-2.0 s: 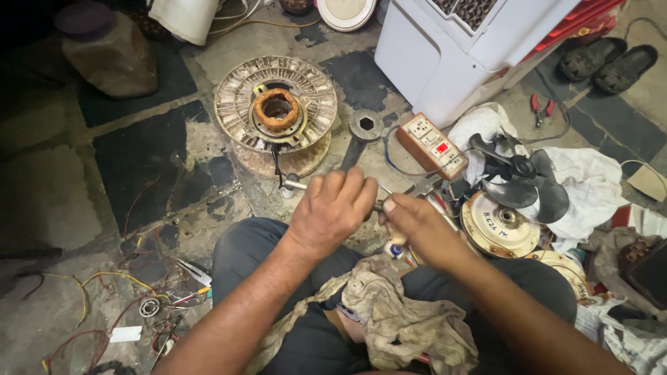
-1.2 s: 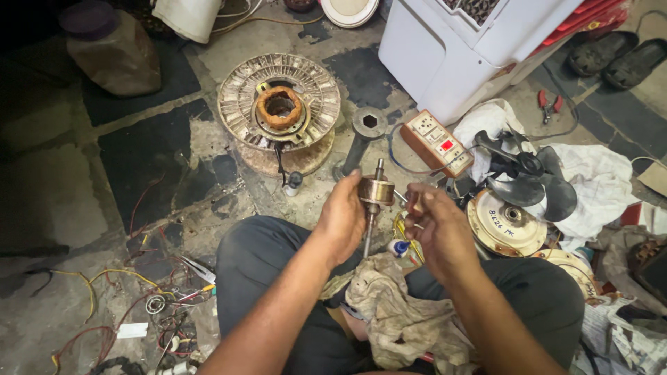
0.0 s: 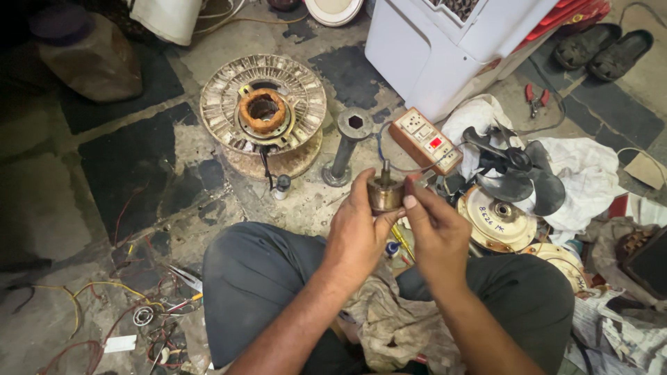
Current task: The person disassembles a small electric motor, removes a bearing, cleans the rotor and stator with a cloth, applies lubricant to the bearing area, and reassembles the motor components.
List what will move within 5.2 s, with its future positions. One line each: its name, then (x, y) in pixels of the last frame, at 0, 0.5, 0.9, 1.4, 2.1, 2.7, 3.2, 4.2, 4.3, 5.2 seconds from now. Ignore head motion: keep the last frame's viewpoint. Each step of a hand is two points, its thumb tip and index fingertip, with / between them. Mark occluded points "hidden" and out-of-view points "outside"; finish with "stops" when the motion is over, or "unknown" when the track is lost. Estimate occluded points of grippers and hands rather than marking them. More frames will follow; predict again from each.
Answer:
metal motor rotor with shaft: (385, 194) (359, 116) (353, 89) (358, 89) (354, 88) (356, 81) (363, 84) (363, 85) (362, 85) (359, 83)
small piece of sandpaper: hidden (410, 139) (394, 69) (367, 84) (360, 83) (366, 95) (375, 91) hidden hidden hidden
left hand: (399, 211)/(369, 172) (362, 134)/(348, 100) (349, 103)/(350, 77) (355, 106)/(354, 74) (356, 105)/(355, 76) (360, 102)/(356, 59) (364, 102)/(360, 65) (371, 101)/(363, 69) (369, 101)/(364, 70) (368, 92)/(359, 73)
right hand: (409, 204)/(409, 190) (421, 133)/(420, 126) (405, 80)/(404, 65) (376, 104)/(368, 83) (364, 75)/(363, 71) (368, 66)/(366, 82) (368, 67)/(371, 86) (373, 73)/(375, 78) (369, 82)/(373, 82) (367, 79)/(369, 80)

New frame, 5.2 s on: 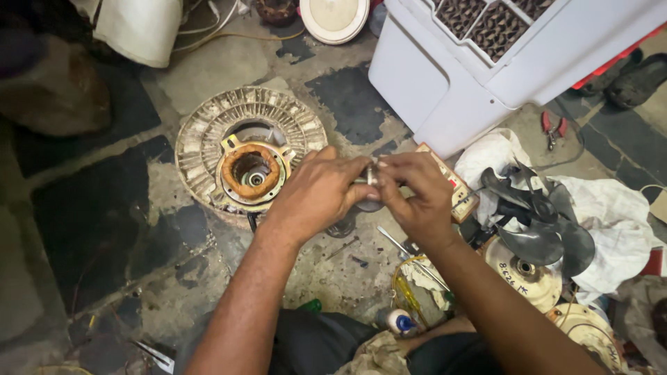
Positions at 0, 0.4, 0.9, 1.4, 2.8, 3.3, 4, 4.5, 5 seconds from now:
metal motor rotor with shaft: (371, 177) (371, 178) (373, 179) (374, 179) (368, 181) (372, 177) (385, 178) (389, 181) (374, 182)
small piece of sandpaper: hidden hidden hidden hidden (380, 185) (381, 172) (423, 135) (422, 174) (390, 180)
left hand: (384, 195)/(371, 161) (376, 203)/(373, 151) (379, 207)/(375, 158) (378, 206)/(371, 157) (369, 203)/(368, 160) (376, 193)/(370, 155) (384, 200)/(371, 162) (387, 208)/(379, 156) (381, 206)/(369, 161)
right hand: (384, 179)/(386, 174) (382, 179)/(389, 177) (380, 188)/(389, 178) (385, 177)/(390, 174) (372, 203)/(384, 177) (374, 206)/(375, 187) (445, 125)/(422, 137) (430, 169)/(430, 176) (389, 172)/(391, 169)

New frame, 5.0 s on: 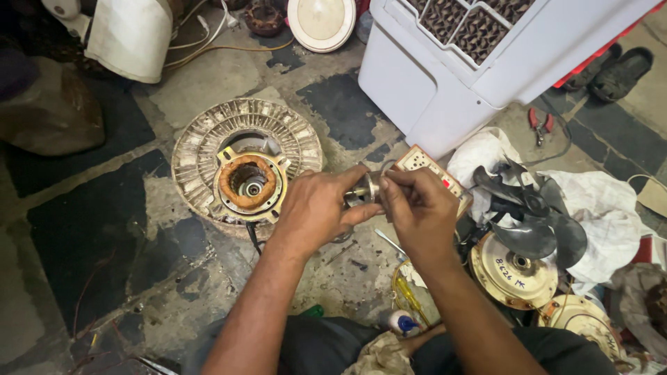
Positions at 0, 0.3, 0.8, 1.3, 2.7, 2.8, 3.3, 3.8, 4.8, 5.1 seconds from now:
small piece of sandpaper: (387, 187) (388, 153) (409, 164) (427, 173) (380, 140) (384, 137) (402, 123) (378, 140) (386, 182) (385, 135)
right hand: (385, 180)/(387, 176) (382, 152)/(391, 153) (385, 164)/(391, 163) (435, 149)/(436, 144) (379, 141)/(379, 133) (375, 131)/(376, 124) (404, 107)/(407, 96) (385, 133)/(384, 123) (394, 170)/(395, 160) (382, 144)/(384, 134)

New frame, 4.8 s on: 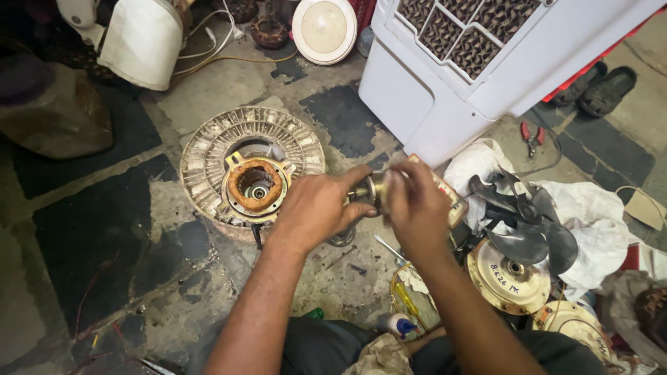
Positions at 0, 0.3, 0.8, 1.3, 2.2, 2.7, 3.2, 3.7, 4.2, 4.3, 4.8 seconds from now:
metal motor rotor with shaft: (374, 192) (369, 189) (376, 186) (372, 189) (373, 192) (386, 191) (406, 205) (419, 216) (419, 216) (419, 216) (398, 192)
small piece of sandpaper: (387, 187) (386, 142) (420, 145) (404, 145) (375, 144) (409, 141) (526, 257) (503, 262) (482, 244) (485, 244) (414, 173)
left hand: (377, 218)/(369, 173) (375, 211)/(363, 174) (377, 211)/(363, 173) (377, 210)/(362, 178) (372, 212)/(368, 175) (388, 214)/(372, 175) (390, 224)/(373, 189) outside (395, 272)/(391, 233) (397, 246)/(384, 196) (395, 211)/(378, 185)
right hand: (394, 175)/(395, 166) (383, 151)/(385, 141) (428, 129)/(426, 123) (382, 132)/(383, 122) (380, 135)/(382, 127) (416, 135)/(416, 129) (525, 253)/(520, 249) (511, 257)/(510, 252) (482, 253)/(487, 247) (485, 250)/(483, 249) (419, 174)/(419, 179)

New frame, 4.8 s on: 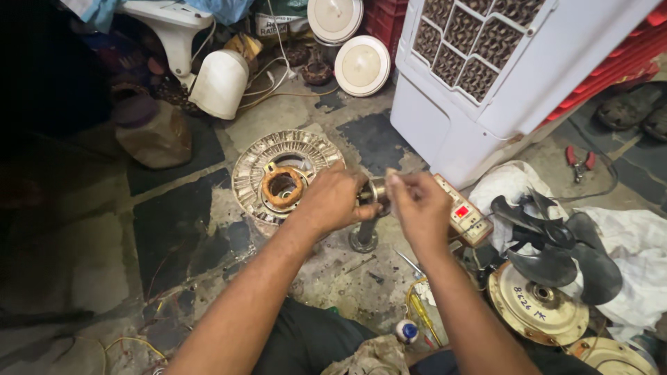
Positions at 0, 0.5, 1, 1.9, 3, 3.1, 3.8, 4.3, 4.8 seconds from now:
metal motor rotor with shaft: (375, 194) (372, 190) (365, 187) (389, 248) (387, 243) (376, 236) (377, 241) (368, 252) (295, 236)
left hand: (374, 212)/(361, 189) (371, 208)/(356, 186) (372, 178)/(370, 183) (390, 254)/(377, 238) (388, 254)/(371, 233) (383, 250)/(365, 230) (372, 247)/(370, 237) (348, 244)/(373, 248) (268, 217)/(299, 220)
right hand: (396, 179)/(399, 185) (411, 224)/(413, 228) (426, 263)/(425, 254) (414, 271)/(421, 250) (423, 271)/(430, 252) (433, 273)/(440, 254) (436, 289)/(442, 271) (438, 280)/(438, 264) (526, 299)/(524, 298)

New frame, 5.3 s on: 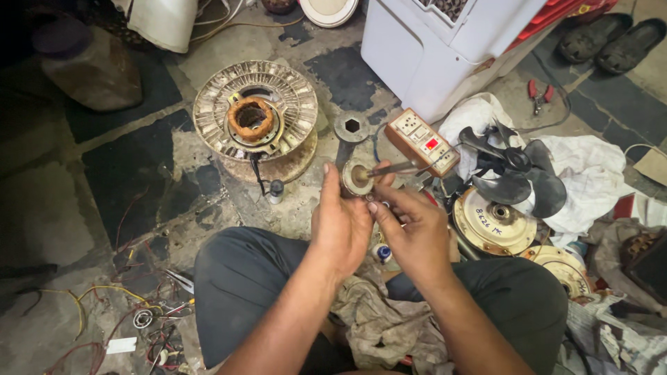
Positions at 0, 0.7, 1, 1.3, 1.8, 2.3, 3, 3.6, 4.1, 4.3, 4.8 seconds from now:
metal motor rotor with shaft: (359, 177) (360, 177) (351, 186) (355, 206) (354, 214) (350, 216) (350, 215) (353, 221) (344, 212) (338, 210) (345, 208)
small dark washer: hidden hidden hidden (394, 195) (382, 195) (379, 196) (383, 201) (384, 197) (396, 183) (387, 195) hidden
small whitish washer: hidden hidden hidden hidden hidden hidden hidden (356, 194) (348, 183) hidden hidden
left hand: (325, 168)/(372, 161) (324, 168)/(367, 156) (335, 170)/(358, 166) (377, 198)/(382, 196) (377, 204)/(376, 195) (375, 203)/(375, 199) (375, 208)/(379, 208) (353, 193)/(358, 199) (341, 183)/(343, 185) (323, 171)/(328, 173) (321, 170)/(325, 171)
right hand: (375, 209)/(378, 190) (398, 203)/(390, 194) (412, 195)/(402, 192) (412, 190)/(403, 185) (390, 205)/(384, 189) (387, 202)/(380, 189) (391, 207)/(386, 192) (393, 200)/(381, 189) (409, 190)/(391, 182) (398, 199)/(390, 188) (376, 210)/(366, 207)

